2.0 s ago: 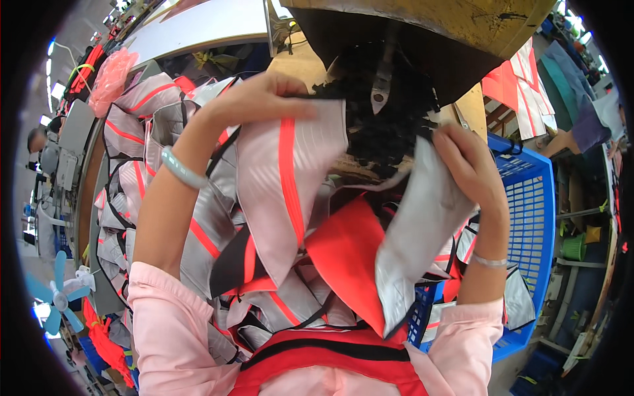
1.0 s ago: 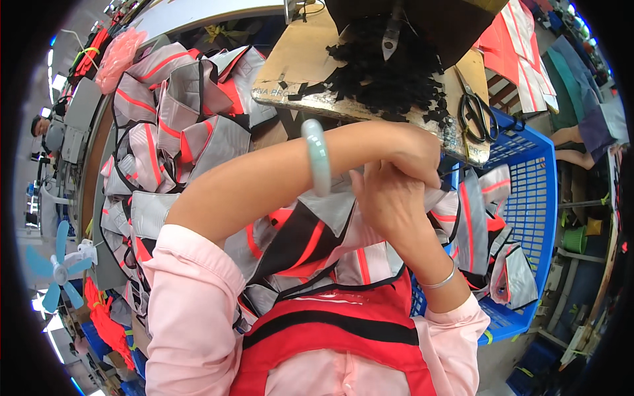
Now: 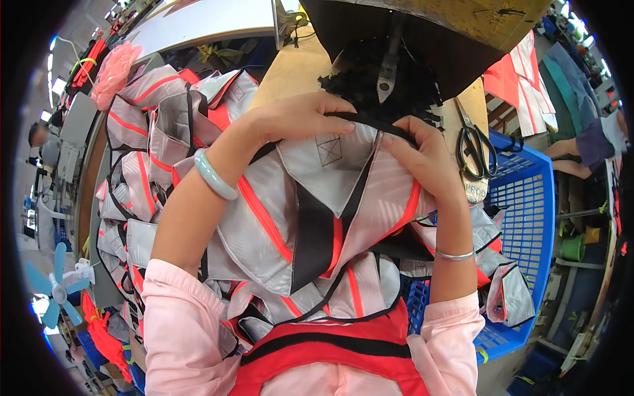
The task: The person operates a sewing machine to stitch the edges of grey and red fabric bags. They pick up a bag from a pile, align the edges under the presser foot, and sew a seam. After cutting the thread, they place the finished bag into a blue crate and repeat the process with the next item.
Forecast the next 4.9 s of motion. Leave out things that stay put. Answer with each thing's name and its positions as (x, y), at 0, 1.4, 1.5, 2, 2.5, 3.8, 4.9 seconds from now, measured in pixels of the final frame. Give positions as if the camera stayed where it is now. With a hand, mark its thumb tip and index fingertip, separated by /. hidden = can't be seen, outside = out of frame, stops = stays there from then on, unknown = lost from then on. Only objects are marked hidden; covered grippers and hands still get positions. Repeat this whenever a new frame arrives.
grey and red fabric bag panel: (376, 208) (392, 206) (384, 254) hidden hidden hidden hidden
grey and red fabric bag panel: (292, 193) (298, 188) (312, 210) (403, 279) (407, 269) (386, 200) hidden
grey and red fabric bag panel: hidden hidden hidden (294, 283) (313, 242) (300, 164) (377, 253)
left hand: (350, 130)/(352, 126) (345, 123)/(339, 120) (357, 159)/(347, 154) (359, 259)/(374, 199) (315, 196)/(317, 178) (327, 90)/(323, 102) (325, 213)/(351, 191)
right hand: (390, 141)/(390, 138) (409, 146)/(410, 138) (392, 219)/(392, 191) (381, 231)/(382, 223) (400, 186)/(397, 179) (396, 112)/(396, 115) (379, 232)/(392, 205)

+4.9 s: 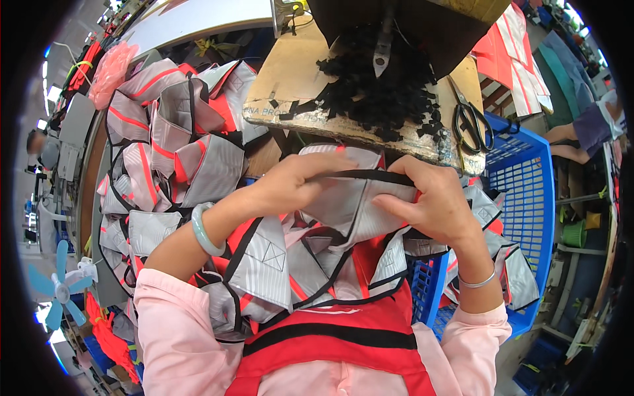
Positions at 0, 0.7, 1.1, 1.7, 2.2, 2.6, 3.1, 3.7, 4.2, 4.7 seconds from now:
grey and red fabric bag panel: (381, 223) (387, 178) (390, 169) (386, 228) hidden hidden hidden hidden hidden hidden
grey and red fabric bag panel: (327, 203) (320, 155) (315, 147) (325, 170) (384, 257) (391, 245) (390, 215) (395, 192) (400, 191) (534, 276)
grey and red fabric bag panel: (263, 262) (263, 262) (263, 262) (263, 262) (310, 242) (309, 235) (312, 173) (317, 148) (304, 143) (314, 204)
left hand: (328, 186)/(352, 164) (356, 90)/(349, 102) (354, 79)/(346, 92) (342, 111)/(329, 117) (423, 215)/(419, 196) (335, 214)/(341, 187) (338, 118)/(340, 101) (345, 83)/(340, 72) (329, 75)/(318, 72) (336, 175)/(334, 157)
right hand: (383, 201)/(393, 175) (393, 118)/(398, 108) (392, 104)/(399, 97) (401, 209)/(408, 186) (384, 211)/(407, 143) (402, 204)/(405, 186) (403, 148)/(414, 125) (393, 109)/(407, 87) (411, 117)/(424, 99) unknown

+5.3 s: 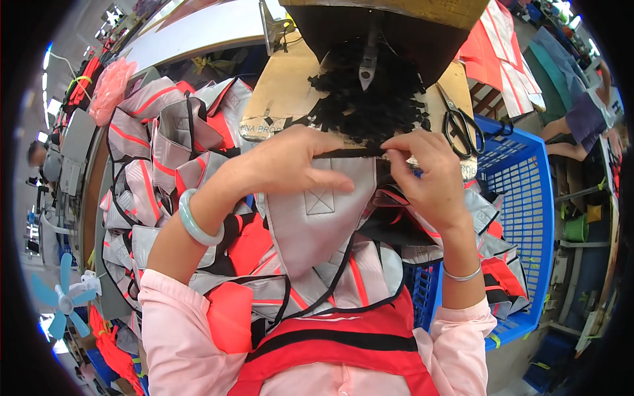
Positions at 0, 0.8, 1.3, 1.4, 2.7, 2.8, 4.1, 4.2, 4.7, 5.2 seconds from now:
grey and red fabric bag panel: (317, 208) (312, 168) (312, 164) (311, 162) (330, 239) (349, 238) (344, 267) (368, 264) (361, 201) (361, 177)
grey and red fabric bag panel: hidden hidden hidden hidden hidden hidden hidden hidden (315, 177) (314, 160)
left hand: (348, 190)/(338, 162) (339, 133)/(331, 123) (339, 123)/(334, 111) (338, 121)/(332, 109) (295, 214)/(306, 195) (303, 213)/(312, 205) (311, 234)/(323, 219) (324, 219)/(337, 200) (340, 141)/(342, 134) (343, 113)/(347, 110)
right hand: (395, 154)/(394, 147) (375, 105)/(373, 110) (376, 98)/(375, 102) (375, 95)/(374, 100) (370, 247)/(356, 218) (394, 234)/(391, 207) (352, 244)/(359, 222) (369, 230)/(375, 210) (375, 142)/(378, 142) (377, 114)/(376, 117)

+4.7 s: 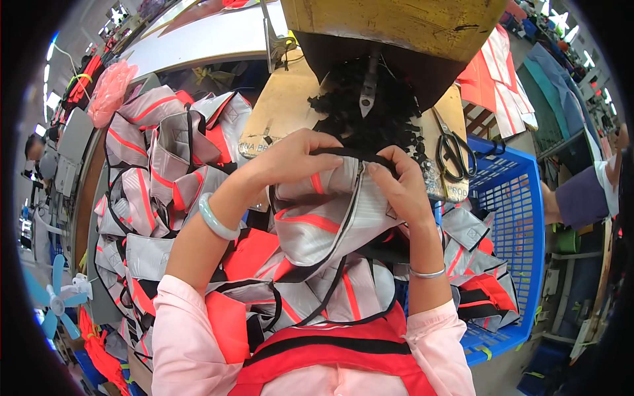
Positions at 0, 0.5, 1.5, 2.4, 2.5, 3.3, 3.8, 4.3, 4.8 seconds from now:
grey and red fabric bag panel: (357, 223) (357, 202) (362, 203) hidden hidden hidden hidden hidden hidden
grey and red fabric bag panel: (312, 198) (311, 181) (317, 180) (345, 306) (347, 306) (341, 304) (338, 288) (379, 199) (378, 182)
grey and red fabric bag panel: hidden hidden hidden hidden hidden hidden hidden (318, 233) (320, 220)
left hand: (338, 165)/(339, 157) (341, 136)/(345, 133) (342, 131)/(345, 126) (437, 258)/(447, 246) (422, 247)/(431, 226) (303, 242)/(308, 242) (305, 213)/(312, 207) (333, 154)/(329, 161) (336, 128)/(334, 136)
right hand: (371, 167)/(374, 166) (374, 138)/(373, 141) (387, 136)/(388, 138) (371, 240)/(373, 217) (379, 249)/(382, 231) (333, 269)/(346, 250) (337, 251)/(343, 224) (373, 175)/(377, 172) (371, 145)/(370, 147)

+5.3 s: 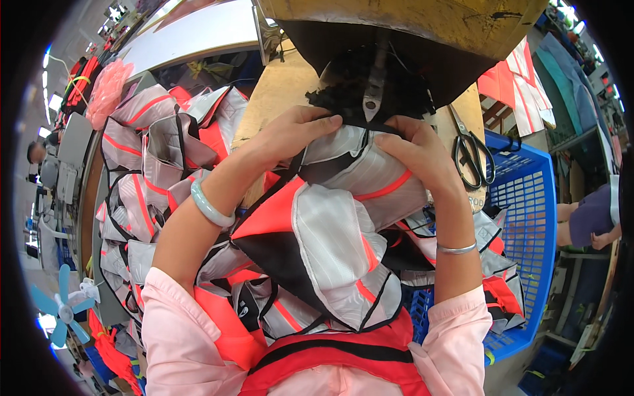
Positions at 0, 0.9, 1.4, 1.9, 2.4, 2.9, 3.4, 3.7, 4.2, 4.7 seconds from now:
grey and red fabric bag panel: (322, 228) (324, 219) (354, 299) (363, 313) (394, 303) (406, 239) (411, 212) (414, 204) (425, 205) (471, 303)
grey and red fabric bag panel: hidden hidden hidden hidden (323, 307) (313, 221) (311, 192) (312, 185) (309, 182) (321, 248)
left hand: (338, 120)/(334, 126) (335, 113)/(335, 121) (385, 244)/(403, 227) (449, 267)/(449, 250) (326, 282)/(320, 266) (322, 174)/(304, 154) (323, 128)/(309, 128) (319, 117)/(307, 120) (314, 114)/(303, 118) (334, 261)/(332, 244)
right hand: (380, 141)/(378, 138) (386, 130)/(383, 128) (417, 343)/(421, 333) (402, 277)/(401, 260) (396, 267)/(401, 264) (394, 179)/(396, 179) (387, 138)/(389, 146) (389, 129)/(390, 137) (407, 129)/(408, 136) (546, 289)/(544, 282)

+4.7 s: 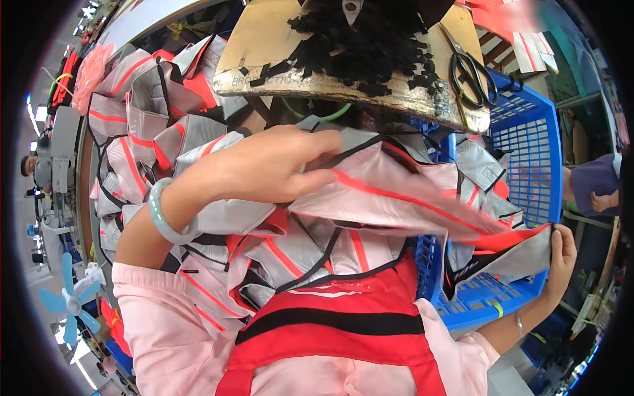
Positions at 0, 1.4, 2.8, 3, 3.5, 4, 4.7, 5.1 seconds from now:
grey and red fabric bag panel: (312, 163) (451, 264) (386, 290) (393, 271) (397, 166) (392, 138) (394, 124) (429, 161)
grey and red fabric bag panel: hidden (361, 315) (252, 281) (269, 258) (282, 153) (291, 131) (292, 116) (284, 133)
left hand: (327, 177)/(324, 159) (375, 342)/(362, 309) (301, 271)/(298, 242) (319, 210)/(316, 200) (334, 55)/(335, 60) (342, 40)/(342, 44) (342, 26)/(343, 31) (334, 47)/(332, 54)
right hand: (559, 233)/(556, 226) (484, 332)/(485, 314) (345, 262)/(350, 250) (366, 212)/(372, 205) (378, 72)/(381, 78) (377, 53)/(381, 60) (379, 42)/(379, 50) (428, 61)/(433, 77)

